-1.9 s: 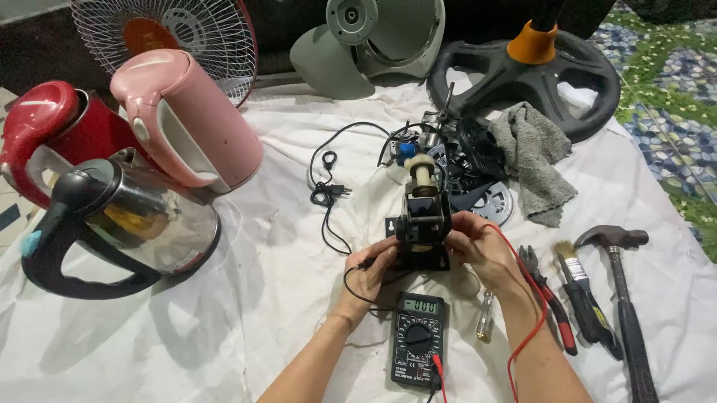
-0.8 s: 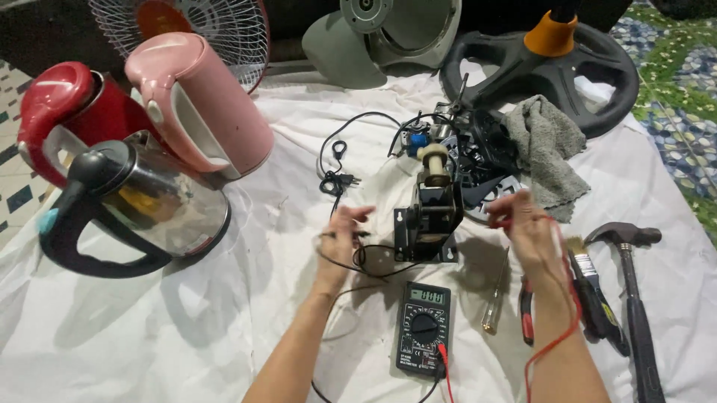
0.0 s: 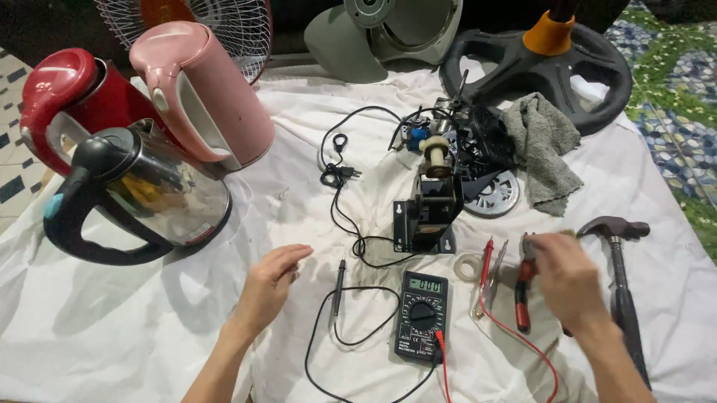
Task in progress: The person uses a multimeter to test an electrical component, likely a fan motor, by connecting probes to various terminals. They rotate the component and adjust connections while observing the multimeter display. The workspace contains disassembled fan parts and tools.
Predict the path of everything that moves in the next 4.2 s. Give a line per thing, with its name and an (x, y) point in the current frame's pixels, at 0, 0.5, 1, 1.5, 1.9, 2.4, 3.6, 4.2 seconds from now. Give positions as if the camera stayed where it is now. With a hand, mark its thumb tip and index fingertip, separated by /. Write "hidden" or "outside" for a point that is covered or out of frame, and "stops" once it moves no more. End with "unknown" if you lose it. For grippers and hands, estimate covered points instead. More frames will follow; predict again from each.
clear tester screwdriver: (491, 285) (488, 280) (516, 237) (521, 214) (464, 229) (457, 229) hidden (516, 236)
left hand: (293, 272)/(309, 253) (410, 237)/(401, 205) (434, 240)/(406, 197) (417, 225)/(407, 201) (413, 216)/(413, 202) (411, 215)/(415, 199) (426, 226)/(410, 190) (409, 207)/(410, 205)
right hand: (538, 252)/(529, 239) (491, 270)/(506, 260) (520, 236)/(522, 225) (526, 220)/(522, 204) (484, 245)/(479, 238) (471, 241)/(465, 234) (500, 242)/(487, 225) (422, 237)/(441, 174)

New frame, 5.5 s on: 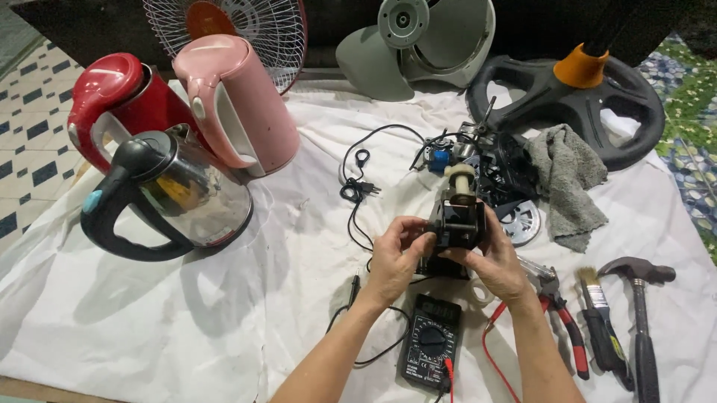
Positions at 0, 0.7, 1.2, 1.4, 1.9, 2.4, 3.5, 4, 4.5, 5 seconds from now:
right hand: (441, 259)/(464, 201) (444, 258)/(466, 200) (443, 258)/(467, 201) (443, 259)/(467, 203) (443, 257)/(470, 201) (445, 259)/(468, 202) (443, 259)/(466, 202) (444, 259)/(469, 203) (445, 258)/(469, 202) (466, 244)/(488, 207)

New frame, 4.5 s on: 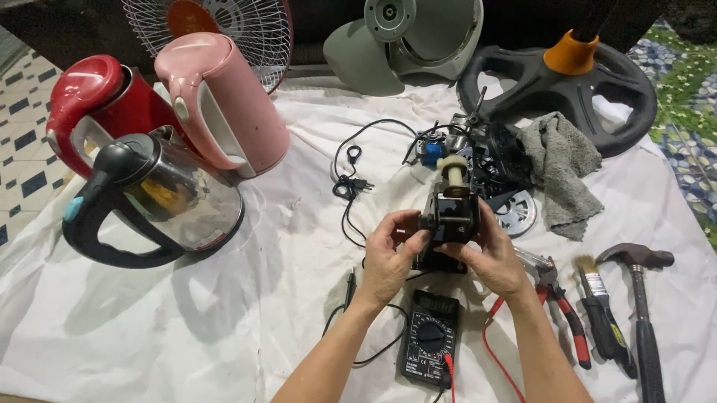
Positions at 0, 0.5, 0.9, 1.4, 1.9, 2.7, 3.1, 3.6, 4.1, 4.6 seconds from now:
round black plastic housing: (505, 154) (505, 154) (505, 154) (505, 154) (505, 154) (505, 154) (505, 154) (505, 154) (558, 153) (538, 128)
left hand: (431, 234)/(419, 213) (432, 236)/(426, 214) (429, 233)/(424, 213) (430, 232)/(425, 210) (439, 240)/(428, 217) (464, 236)/(433, 220) (465, 233)/(435, 221) (466, 231)/(435, 222) (460, 237)/(432, 220) (461, 235)/(433, 216)
right hand: (440, 252)/(462, 194) (461, 238)/(481, 199) (459, 234)/(474, 212) (479, 227)/(473, 214) (475, 227)/(473, 215) (478, 224)/(473, 217) (482, 222)/(477, 219) (514, 189)/(530, 176) (583, 171)/(585, 180) (496, 167)/(524, 147)

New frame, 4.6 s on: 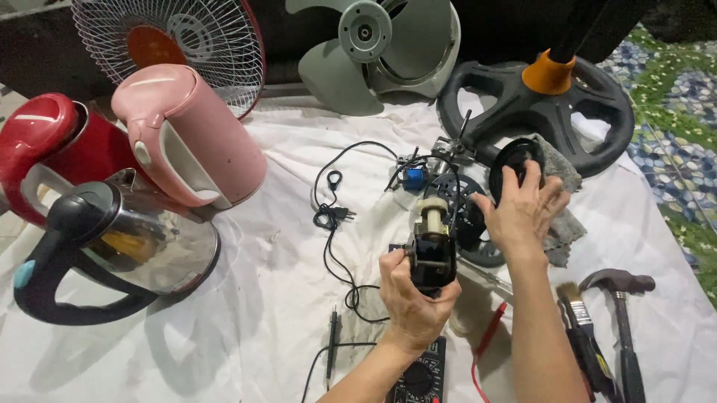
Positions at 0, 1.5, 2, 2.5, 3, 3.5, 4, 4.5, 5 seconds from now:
round black plastic housing: (518, 166) (502, 162) stops
black perforated disc plate: (463, 210) (518, 190) (497, 178) stops
gray slotted metal plate: (484, 242) (484, 242) (476, 228) (500, 218) (543, 165) (506, 196) stops
metal gearbox with shaft: (450, 153) (450, 153) (450, 153) (450, 153) (450, 153) (450, 155) (482, 120) (441, 136) (453, 138)
right hand: (477, 195)/(505, 174) (519, 187)/(541, 167) (457, 246)/(472, 243) (492, 213)/(494, 196) (535, 186)/(546, 160) (473, 162)/(475, 143) (497, 120)/(499, 113) (443, 128)/(433, 123) (416, 152)/(418, 155)

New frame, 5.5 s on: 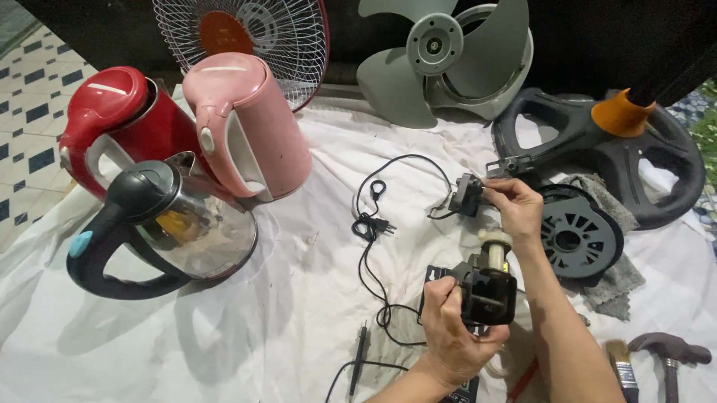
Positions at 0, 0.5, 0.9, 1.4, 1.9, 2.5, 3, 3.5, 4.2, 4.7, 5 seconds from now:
metal gearbox with shaft: (510, 167) (510, 167) (510, 167) (509, 172) (516, 183) (501, 194) (507, 195) stops
small motor with blue coil: (467, 196) (475, 201) (453, 209) stops
right hand: (485, 191)/(488, 187) (496, 194)/(497, 190) (461, 188)/(457, 187) (525, 173)/(522, 164) (530, 181)/(525, 170) (526, 199)/(513, 182) (525, 272)/(516, 261) (513, 305)/(515, 295) (515, 307)/(511, 296) (517, 316)/(510, 308) (513, 313)/(500, 306)

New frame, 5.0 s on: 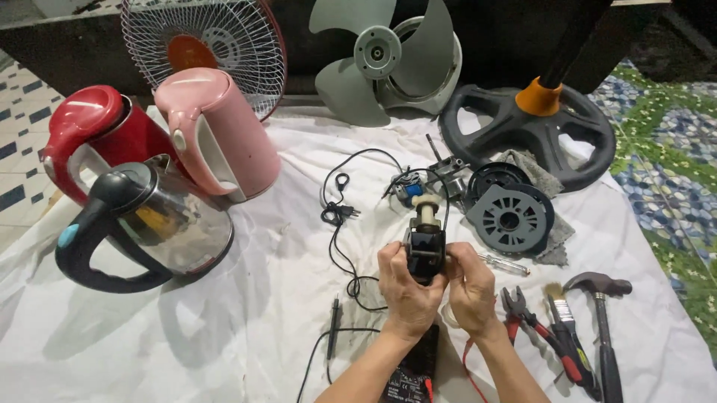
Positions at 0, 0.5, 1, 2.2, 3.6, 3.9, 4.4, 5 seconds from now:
black bracket device with cream spool: (426, 244) (426, 246) (427, 247) (424, 242) (390, 235) (399, 237) (431, 245) (428, 254)
left hand: (436, 270)/(408, 253) (435, 271)/(409, 254) (447, 264)/(410, 252) (440, 262)/(405, 243) (378, 227)/(355, 230) (408, 236)/(373, 215) (457, 275)/(411, 248) (410, 271)/(406, 251)
right hand: (451, 258)/(440, 255) (453, 258)/(444, 257) (451, 264)/(446, 250) (451, 264)/(448, 243) (452, 254)/(454, 244) (440, 258)/(448, 242) (456, 259)/(454, 239) (457, 265)/(453, 247)

